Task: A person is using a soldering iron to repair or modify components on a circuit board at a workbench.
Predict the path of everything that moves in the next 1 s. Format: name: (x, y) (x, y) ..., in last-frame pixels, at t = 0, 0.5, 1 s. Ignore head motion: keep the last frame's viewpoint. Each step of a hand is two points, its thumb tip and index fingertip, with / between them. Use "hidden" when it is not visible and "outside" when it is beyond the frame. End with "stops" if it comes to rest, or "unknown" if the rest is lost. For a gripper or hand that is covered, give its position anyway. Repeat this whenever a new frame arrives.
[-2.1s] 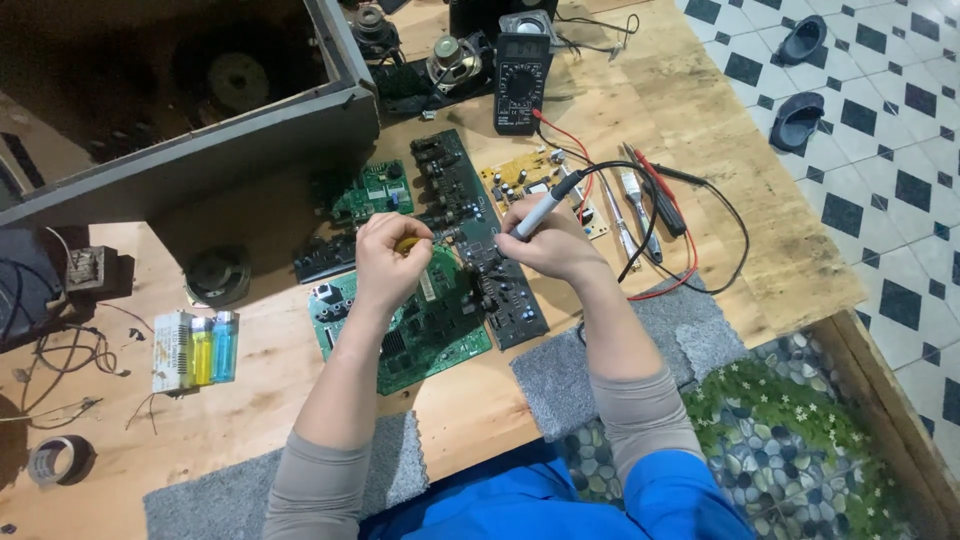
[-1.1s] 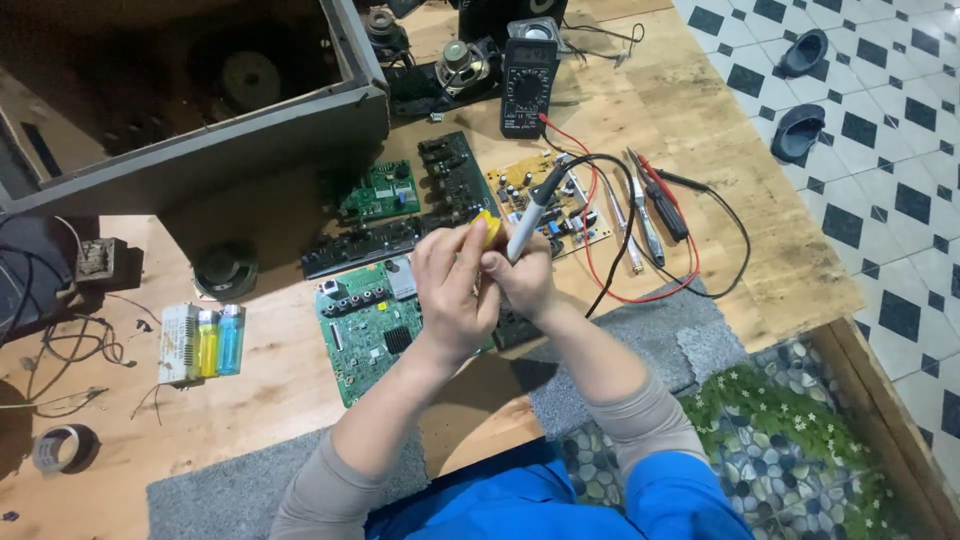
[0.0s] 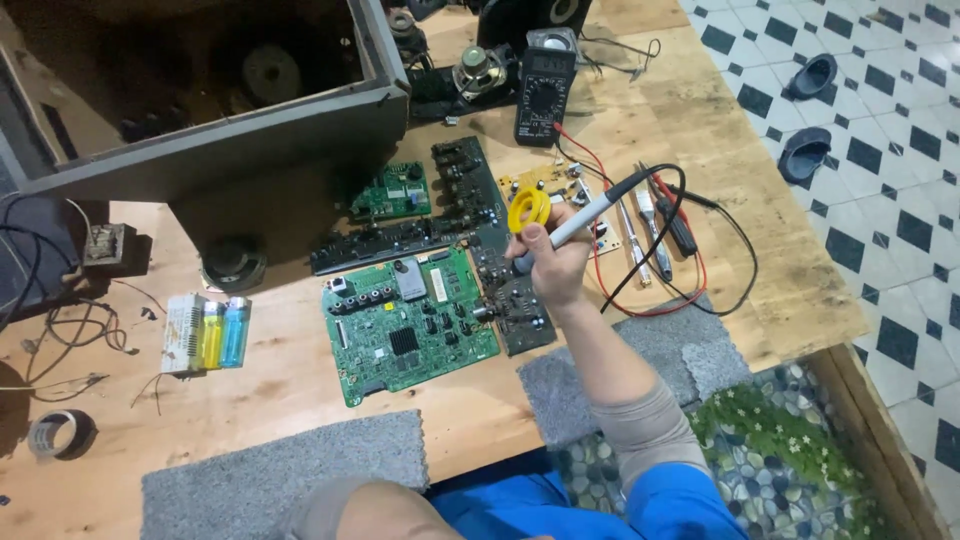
left hand: outside outside/(672, 539) (468, 438)/(485, 431)

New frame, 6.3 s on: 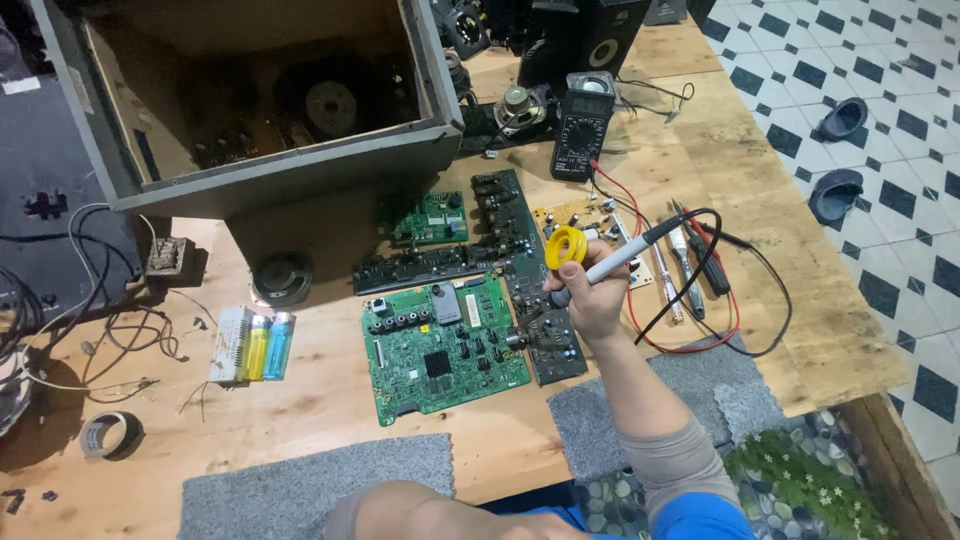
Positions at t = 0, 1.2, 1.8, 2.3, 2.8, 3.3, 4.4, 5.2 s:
grey soldering iron: (615, 261) (615, 249) (626, 247) (629, 240) (652, 278) (614, 307) (610, 306) (606, 307)
yellow solder wire spool: (564, 249) (531, 267) (522, 277) (441, 283) (419, 331) (435, 340) (447, 340) (450, 343)
right hand: (565, 261)/(563, 260) (570, 246)/(566, 229) (587, 237)/(581, 249) (593, 229)/(592, 251) (650, 266)/(601, 268) (587, 296)/(566, 304) (582, 297)/(563, 311) (576, 298)/(560, 314)

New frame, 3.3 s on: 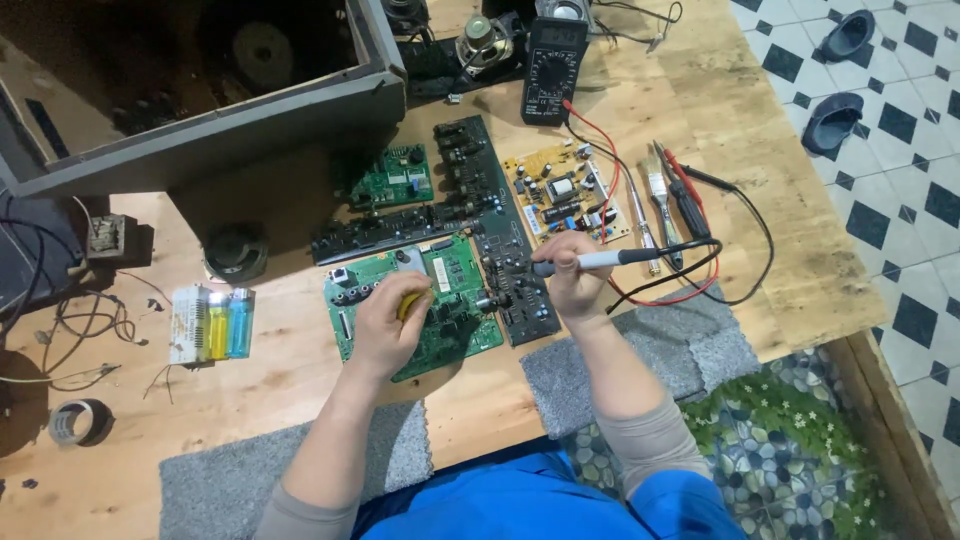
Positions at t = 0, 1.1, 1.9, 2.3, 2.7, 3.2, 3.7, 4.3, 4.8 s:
grey soldering iron: (595, 261) (590, 260) (587, 262) (592, 260) (583, 261) (585, 262) (584, 261) (573, 257) (587, 255)
yellow solder wire spool: (410, 305) (423, 304) (426, 306) (427, 308) (428, 310) (431, 314) (432, 312) (427, 320) (474, 352)
left hand: (427, 293)/(429, 283) (440, 293)/(441, 285) (445, 298)/(446, 290) (445, 300)/(447, 290) (447, 301)/(449, 293) (450, 304)/(452, 296) (453, 307)/(450, 294) (456, 312)/(450, 306) (498, 356)/(493, 360)
right hand: (566, 251)/(545, 260) (560, 253)/(542, 267) (554, 254)/(539, 270) (559, 257)/(542, 273) (549, 259)/(532, 273) (549, 261)/(533, 274) (550, 257)/(529, 274) (516, 258)/(527, 265) (535, 247)/(537, 263)

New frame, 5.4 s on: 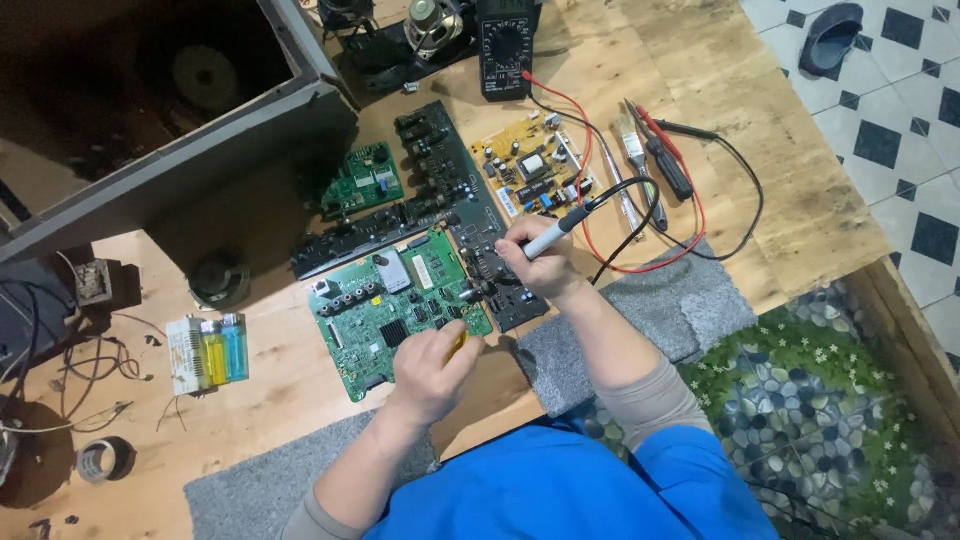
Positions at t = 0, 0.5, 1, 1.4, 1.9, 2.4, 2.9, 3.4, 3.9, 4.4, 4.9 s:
grey soldering iron: (543, 240) (552, 233) (553, 236) (549, 237) (550, 235) (541, 239) (539, 238) (538, 236) (542, 235) (535, 237) (581, 213)
yellow solder wire spool: (456, 343) (459, 337) (459, 336) (458, 335) hidden hidden hidden (457, 368) (456, 370) (456, 370) (463, 332)
left hand: (477, 344)/(477, 342) (474, 346)/(475, 347) (467, 343)/(472, 347) (465, 341)/(470, 348) (465, 342)/(471, 348) (465, 342)/(468, 348) (468, 345)/(471, 351) (464, 347)/(468, 351) (465, 348)/(469, 351) (467, 351)/(470, 350) (481, 321)/(479, 317)
right hand: (493, 238)/(506, 256) (502, 234)/(510, 252) (500, 235)/(508, 255) (497, 239)/(508, 258) (498, 239)/(509, 258) (492, 244)/(505, 262) (492, 246)/(504, 265) (492, 248)/(505, 265) (493, 247)/(506, 265) (489, 252)/(504, 268) (531, 216)/(538, 237)

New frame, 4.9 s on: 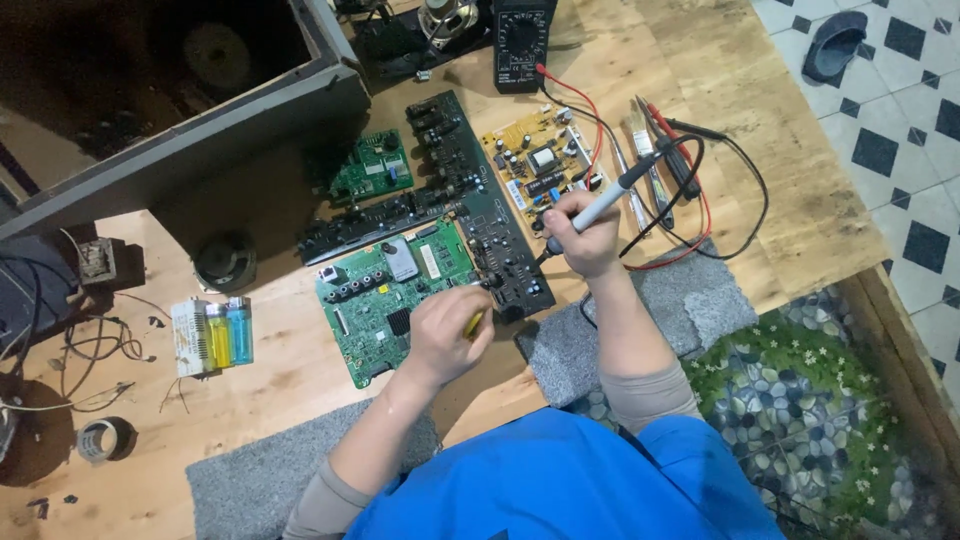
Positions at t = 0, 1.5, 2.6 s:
grey soldering iron: (594, 208) (573, 226) (573, 222)
right hand: (544, 210)/(550, 231) (522, 225)/(534, 244) (526, 227)/(536, 246)

